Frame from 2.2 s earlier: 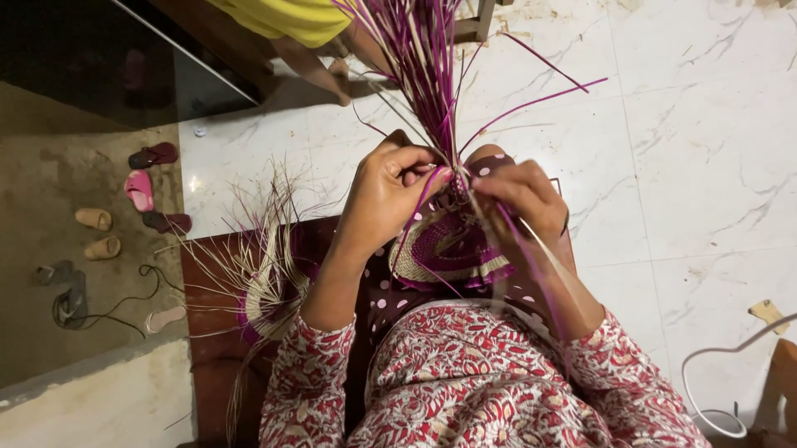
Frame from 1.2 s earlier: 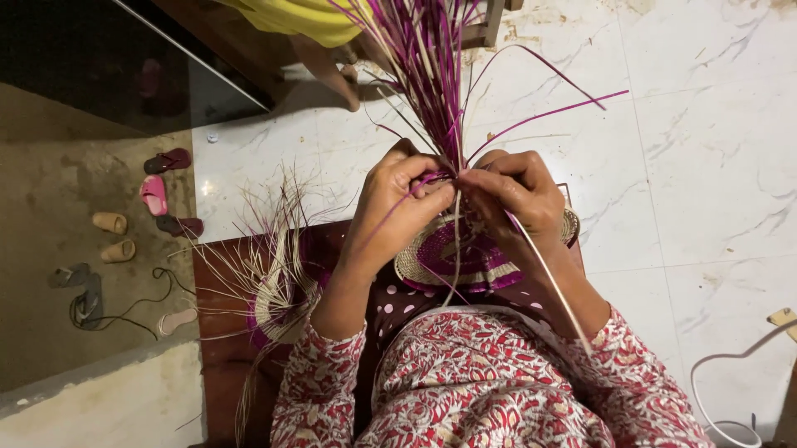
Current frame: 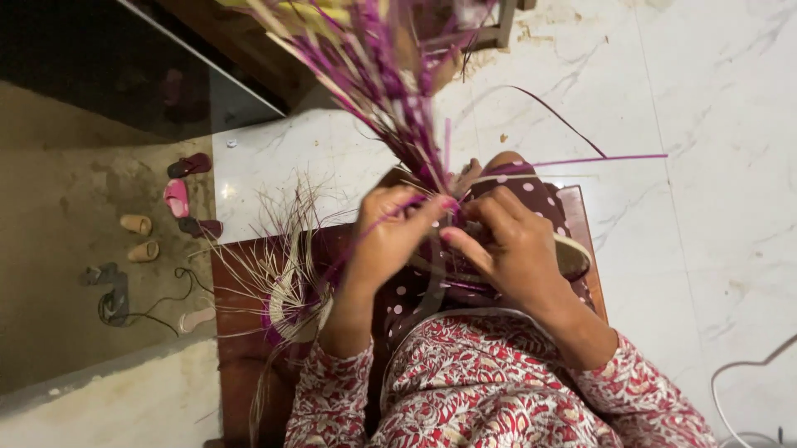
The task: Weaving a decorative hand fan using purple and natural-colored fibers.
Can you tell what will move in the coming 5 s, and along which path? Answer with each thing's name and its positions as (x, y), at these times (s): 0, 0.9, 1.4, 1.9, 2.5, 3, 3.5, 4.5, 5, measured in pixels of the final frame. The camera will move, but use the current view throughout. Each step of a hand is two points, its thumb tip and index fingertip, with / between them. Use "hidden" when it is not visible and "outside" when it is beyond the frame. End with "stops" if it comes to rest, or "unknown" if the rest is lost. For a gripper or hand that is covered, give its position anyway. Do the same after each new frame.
purple and natural woven hand fan with long loose fibers: (453, 212) (433, 229) (437, 239) (451, 236) (471, 262) (462, 253) (467, 227) (494, 176) (494, 171)
left hand: (454, 207)/(444, 213) (435, 222)/(431, 221) (417, 229)/(424, 230) (443, 226)/(424, 225) (466, 255)/(443, 280) (468, 260)/(458, 263) (478, 223)/(463, 201) (501, 161)/(487, 178) (495, 169)/(489, 167)
right hand: (450, 227)/(465, 218) (492, 229)/(485, 214) (483, 268)/(494, 267) (484, 280)/(492, 280) (481, 270)/(460, 252) (462, 270)/(450, 259) (471, 238)/(467, 234) (494, 190)/(496, 167) (489, 181)/(499, 166)

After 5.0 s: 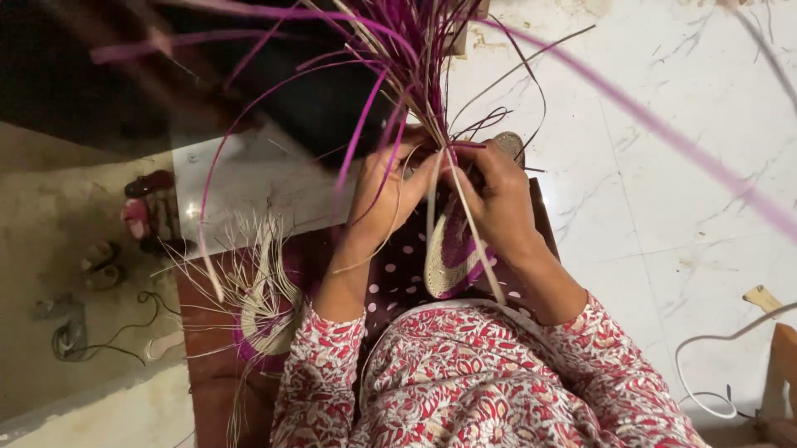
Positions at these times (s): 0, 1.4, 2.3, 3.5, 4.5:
purple and natural woven hand fan with long loose fibers: (447, 156) (447, 165) (447, 172) (436, 174) (422, 171)
left hand: (447, 153)/(442, 153) (439, 145)/(434, 173) (448, 157)/(439, 182) (431, 152)/(433, 151) (430, 171)/(423, 178)
right hand: (444, 167)/(452, 152) (458, 195)/(457, 190) (465, 197)/(446, 187) (447, 201)/(437, 194) (429, 173)/(428, 162)

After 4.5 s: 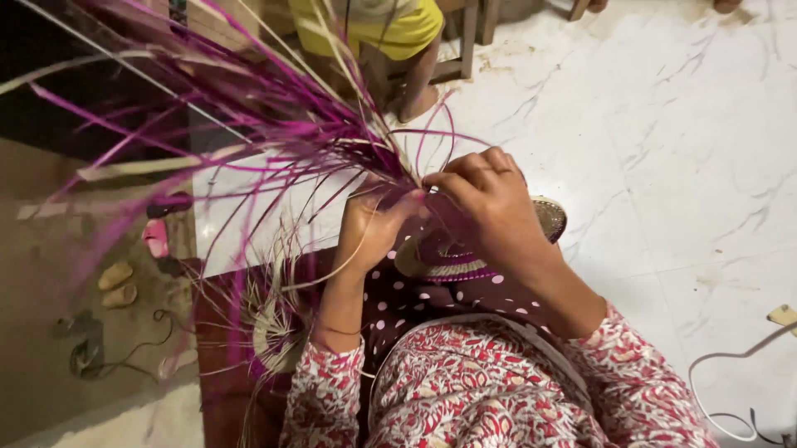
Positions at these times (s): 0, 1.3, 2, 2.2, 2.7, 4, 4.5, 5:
purple and natural woven hand fan with long loose fibers: (426, 193) (420, 205) (421, 217) (419, 224) (416, 228) (395, 229) (404, 204) (415, 183)
left hand: (434, 193)/(428, 200) (421, 230)/(419, 225) (414, 223)/(418, 216) (410, 245)/(419, 244) (402, 234)/(402, 231) (371, 230)/(364, 215) (386, 203)/(380, 192) (404, 174)/(400, 179)
right hand: (433, 195)/(431, 185) (421, 211)/(422, 199) (433, 219)/(443, 220) (432, 219)/(433, 231) (423, 285)/(409, 290) (466, 240)/(466, 239) (446, 250)/(458, 244) (443, 249)/(448, 233)

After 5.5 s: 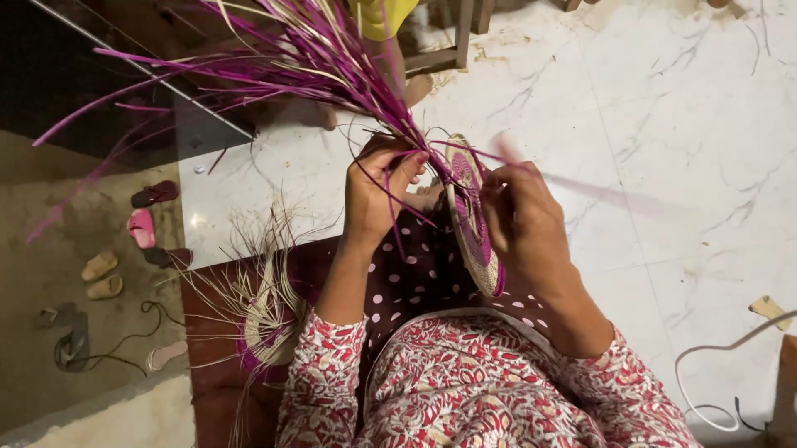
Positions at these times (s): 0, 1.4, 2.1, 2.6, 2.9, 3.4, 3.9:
purple and natural woven hand fan with long loose fibers: (438, 164) (450, 181) (445, 188) (446, 181) (439, 184) (434, 198) (437, 194)
left hand: (432, 156)/(430, 155) (442, 173)/(439, 168) (448, 197)/(439, 190) (432, 179)/(433, 171) (436, 177)/(444, 172) (442, 190)/(439, 167) (425, 203)/(423, 190)
right hand: (486, 196)/(505, 146) (455, 200)/(447, 193) (452, 191)/(448, 180) (443, 207)/(445, 207) (439, 203)/(456, 195) (444, 210)/(433, 213) (449, 174)/(451, 177)

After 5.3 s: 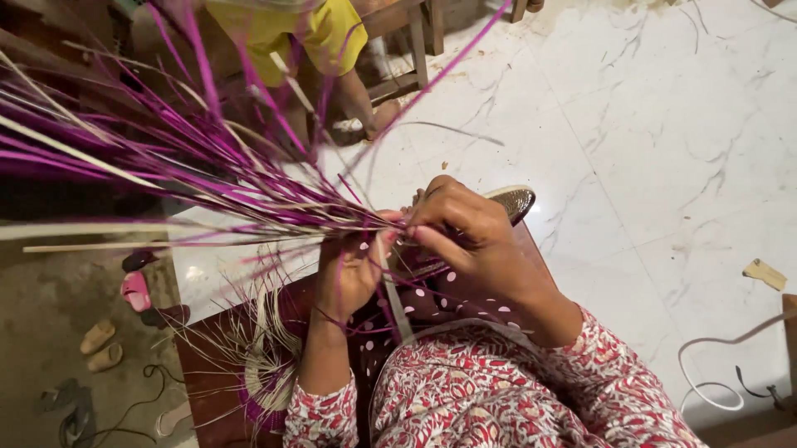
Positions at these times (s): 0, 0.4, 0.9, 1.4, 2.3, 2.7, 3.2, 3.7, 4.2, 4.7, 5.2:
purple and natural woven hand fan with long loose fibers: (403, 228) (402, 228) (390, 246) (389, 237) (371, 205) (374, 206) (370, 201) (377, 198) (372, 194) (388, 206) (381, 212)
left hand: (378, 237)/(385, 229) (392, 242)/(394, 236) (382, 249)/(384, 241) (371, 249)/(370, 239) (355, 193)/(351, 195) (354, 200)/(352, 194) (352, 184)/(349, 188) (371, 193)/(370, 190) (369, 203)/(373, 198) (385, 198)/(369, 199) (374, 192)/(366, 224)
right hand: (405, 234)/(404, 231) (409, 227)/(409, 218) (397, 274)/(394, 276) (436, 220)/(432, 209) (385, 216)/(390, 205) (355, 172)/(358, 169) (381, 233)/(376, 224) (380, 216)/(377, 213) (376, 210)/(364, 210) (381, 205)/(379, 197) (393, 217)/(395, 206)

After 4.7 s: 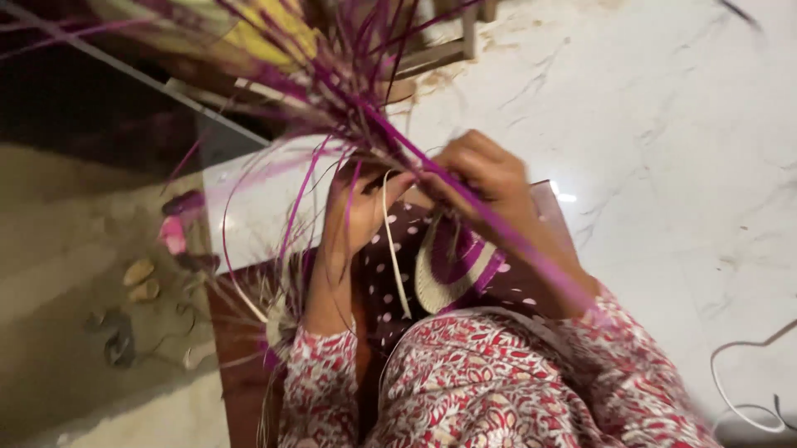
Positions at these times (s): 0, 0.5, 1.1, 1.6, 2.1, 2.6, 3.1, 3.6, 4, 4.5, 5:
purple and natural woven hand fan with long loose fibers: (423, 180) (415, 186) (417, 186) (423, 192) (423, 194) (353, 197) (340, 211) (335, 206) (335, 210) (294, 239) (276, 306)
left hand: (421, 172)/(403, 171) (410, 165)/(399, 197) (415, 176)/(413, 192) (410, 162)/(413, 166) (409, 188)/(412, 191) (322, 184)/(326, 174) (300, 219)/(302, 205) (291, 209)/(297, 201) (298, 205)/(303, 209) (266, 241)/(275, 236) (245, 306)/(270, 289)
right hand: (417, 179)/(416, 171) (427, 193)/(430, 181) (413, 158)/(411, 142) (436, 171)/(437, 169) (424, 183)/(426, 198) (524, 155)/(513, 156) (516, 206)/(498, 203) (492, 229)/(497, 211) (492, 231)/(491, 223) (452, 227)/(445, 208) (383, 236)/(376, 230)

